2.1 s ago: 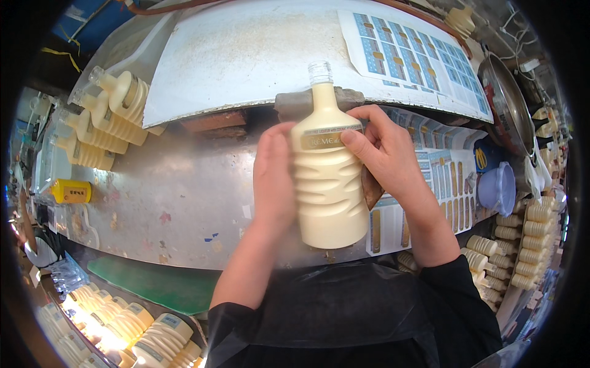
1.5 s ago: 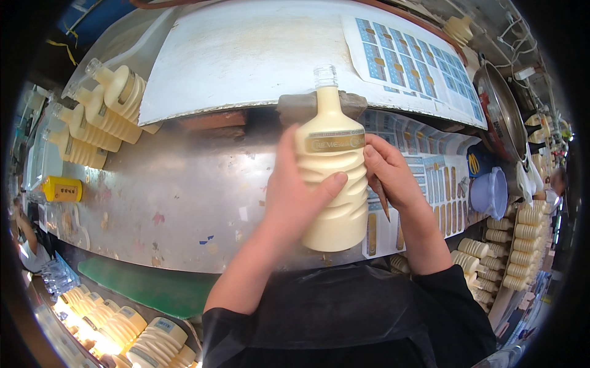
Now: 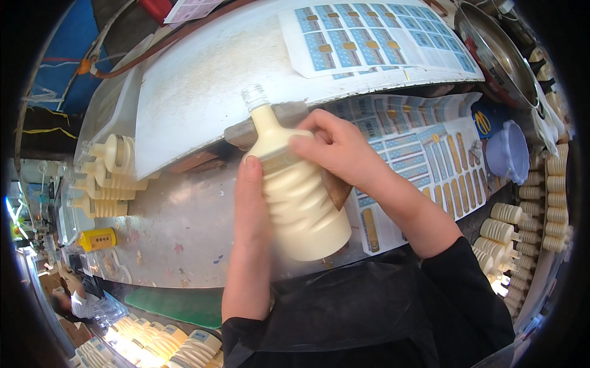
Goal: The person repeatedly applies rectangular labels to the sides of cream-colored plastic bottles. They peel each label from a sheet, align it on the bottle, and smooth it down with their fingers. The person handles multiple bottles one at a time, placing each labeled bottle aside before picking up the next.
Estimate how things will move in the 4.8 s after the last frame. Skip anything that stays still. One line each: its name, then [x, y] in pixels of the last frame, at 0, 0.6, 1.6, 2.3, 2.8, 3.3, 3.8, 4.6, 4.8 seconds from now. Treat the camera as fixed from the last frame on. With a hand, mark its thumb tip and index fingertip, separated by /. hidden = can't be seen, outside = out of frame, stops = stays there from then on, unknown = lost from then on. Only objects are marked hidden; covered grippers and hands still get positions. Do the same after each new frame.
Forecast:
cream ribbed bottle: [293, 184] [298, 184] [296, 196] [303, 186] [301, 189] [298, 195] [305, 182] stops
flat brown scraper: [337, 189] [312, 116] [262, 117] [289, 118] [282, 119] [252, 118] [308, 110] [309, 104] [281, 122]
left hand: [241, 158]/[267, 148] [249, 154]/[272, 141] [244, 162]/[276, 140] [255, 157]/[282, 139] [246, 160]/[276, 142] [238, 165]/[278, 134] [270, 154]/[279, 142] [311, 198]/[254, 159] [309, 193]/[250, 160]
right hand: [293, 143]/[299, 140] [315, 110]/[313, 86] [277, 126]/[270, 90] [299, 113]/[289, 82] [296, 115]/[283, 80] [274, 123]/[258, 90] [320, 111]/[314, 79] [320, 104]/[316, 72] [288, 138]/[276, 110]

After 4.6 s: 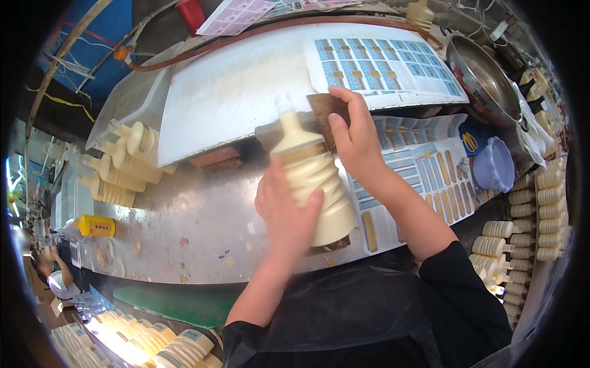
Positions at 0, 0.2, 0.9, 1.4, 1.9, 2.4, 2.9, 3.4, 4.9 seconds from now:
flat brown scraper: [325, 114] [306, 123] [316, 139] [401, 137] [414, 139] [410, 140] [388, 221] [375, 238] [361, 247]
blue label with gold emblem: [390, 77] [390, 77] [390, 77] [391, 77] [398, 87] [393, 82] [348, 159] [320, 221] [321, 219]
left hand: [320, 194]/[275, 157] [319, 190]/[270, 159] [317, 201]/[278, 160] [308, 203]/[266, 168] [322, 241]/[276, 204] [319, 233]/[283, 200] [300, 239]/[276, 203] [312, 216]/[280, 192] [299, 212]/[280, 191]
right hand: [334, 115]/[333, 90] [310, 135]/[303, 113] [329, 137]/[325, 119] [391, 99]/[387, 85] [403, 109]/[401, 100] [401, 112]/[397, 92] [361, 187]/[348, 179] [363, 217]/[345, 220] [332, 206]/[332, 199]

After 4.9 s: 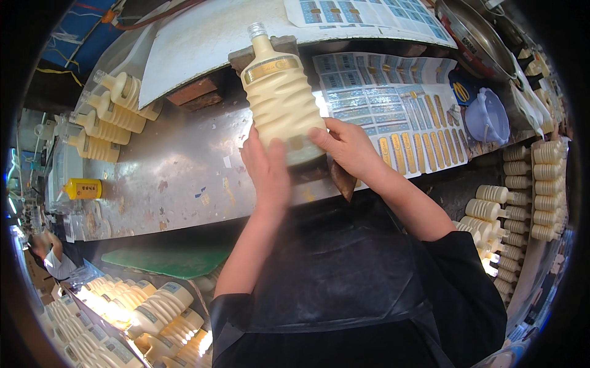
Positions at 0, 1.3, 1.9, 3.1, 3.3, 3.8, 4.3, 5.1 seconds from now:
flat brown scraper: [344, 181] [353, 180] [351, 181] [347, 182] [346, 182] [354, 187] [340, 188] [340, 201]
left hand: [274, 139]/[257, 121] [267, 146]/[256, 128] [272, 150]/[261, 130] [286, 144]/[258, 125] [287, 146]/[255, 125] [298, 161]/[255, 128] [288, 146]/[249, 129] [269, 152]/[249, 130]
right hand: [310, 131]/[312, 130] [319, 135]/[313, 129] [317, 135]/[313, 125] [307, 146]/[320, 123] [315, 136]/[315, 122] [328, 138]/[315, 120] [310, 140]/[309, 119] [329, 149]/[321, 124]

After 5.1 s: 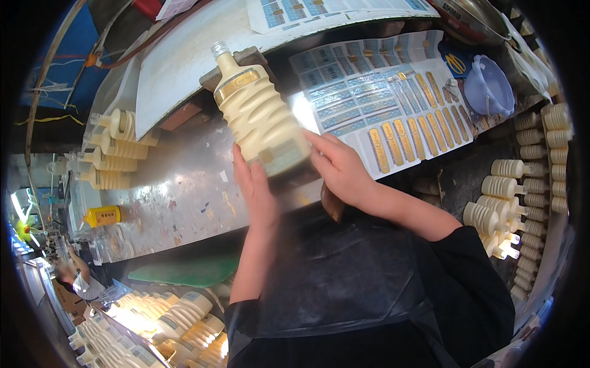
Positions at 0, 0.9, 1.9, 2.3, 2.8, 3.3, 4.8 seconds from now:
flat brown scraper: [332, 202] [334, 181] [284, 152] [296, 173] [322, 135] [315, 153] [282, 168]
blue label with gold emblem: [278, 155] [280, 151] [277, 154] [275, 155] [288, 151] [281, 154] [267, 162]
left hand: [256, 164]/[237, 145] [255, 161]/[246, 140] [257, 156]/[246, 141] [253, 160]/[247, 143] [258, 155]/[243, 137] [283, 168]/[244, 143] [254, 165]/[234, 143]
right hand: [313, 152]/[302, 128] [291, 146]/[294, 126] [291, 143]/[282, 127] [297, 167]/[285, 156] [326, 135]/[328, 113] [315, 154]/[308, 142] [283, 163]/[287, 146]

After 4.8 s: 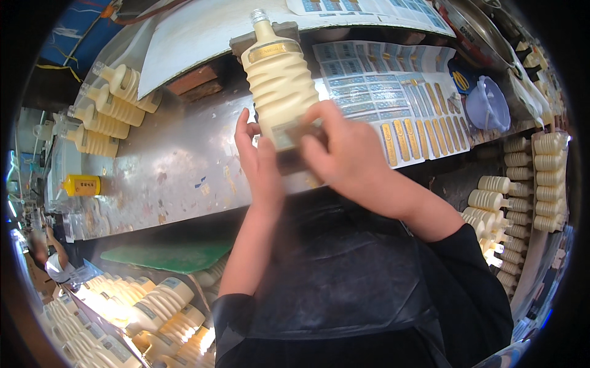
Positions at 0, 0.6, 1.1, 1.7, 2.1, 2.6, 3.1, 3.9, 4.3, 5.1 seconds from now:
cream ribbed bottle: [280, 85] [275, 85] [276, 85] [279, 86] [283, 85] [282, 79] [285, 87] [288, 101] [281, 99] [293, 85]
flat brown scraper: [306, 140] [308, 153] [328, 142] [327, 115] [301, 164] [319, 147] [334, 133] [314, 71] [272, 56] [347, 112]
blue label with gold emblem: [288, 134] [293, 132] [297, 131] [297, 130] [300, 128] [300, 130] [301, 132] [305, 143] [311, 134] hidden
left hand: [272, 136]/[249, 113] [267, 123]/[252, 111] [270, 125]/[253, 112] [262, 127]/[254, 112] [267, 128]/[260, 113] [244, 135]/[259, 122] [273, 132]/[264, 125] [295, 155]/[267, 127] [295, 148]/[268, 118] [254, 59]/[249, 51]
right hand: [309, 135]/[315, 118] [318, 135]/[319, 121] [336, 126]/[338, 118] [335, 104]/[333, 93] [320, 160]/[319, 150] [277, 165]/[266, 157] [336, 125]/[342, 115] [315, 58]/[314, 52] [291, 73]/[279, 59] [314, 90]/[306, 77]

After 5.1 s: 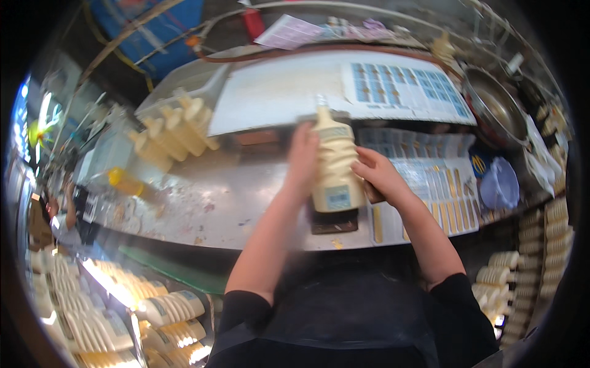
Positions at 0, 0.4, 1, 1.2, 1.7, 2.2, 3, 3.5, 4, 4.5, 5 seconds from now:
cream ribbed bottle: [334, 161] [339, 188] [156, 180] [139, 187] [138, 196] [138, 189] stops
cream ribbed bottle: hidden hidden hidden hidden hidden [473, 300] [473, 298] [449, 222] [329, 165] [325, 172] [319, 173]
flat brown scraper: [372, 191] [379, 230] [434, 196] [447, 194] [486, 236] [482, 274] [472, 312] [495, 243] [378, 218] [516, 196] [509, 190]
left hand: [308, 136]/[304, 127] [339, 182]/[326, 161] [136, 164]/[130, 174] [125, 171]/[119, 183] [115, 179]/[111, 190] [121, 141]/[116, 145] [237, 95]/[236, 87] [415, 255]/[429, 200] [327, 167]/[313, 150] [321, 181]/[298, 157] [315, 179]/[294, 153]
right hand: [350, 170]/[345, 158] [356, 213]/[352, 171] [418, 171]/[411, 162] [434, 171]/[428, 165] [486, 205]/[482, 203] [494, 305]/[499, 313] [488, 298]/[489, 303] [486, 195]/[486, 185] [362, 178]/[360, 169] [515, 176]/[515, 181] [505, 167]/[506, 167]

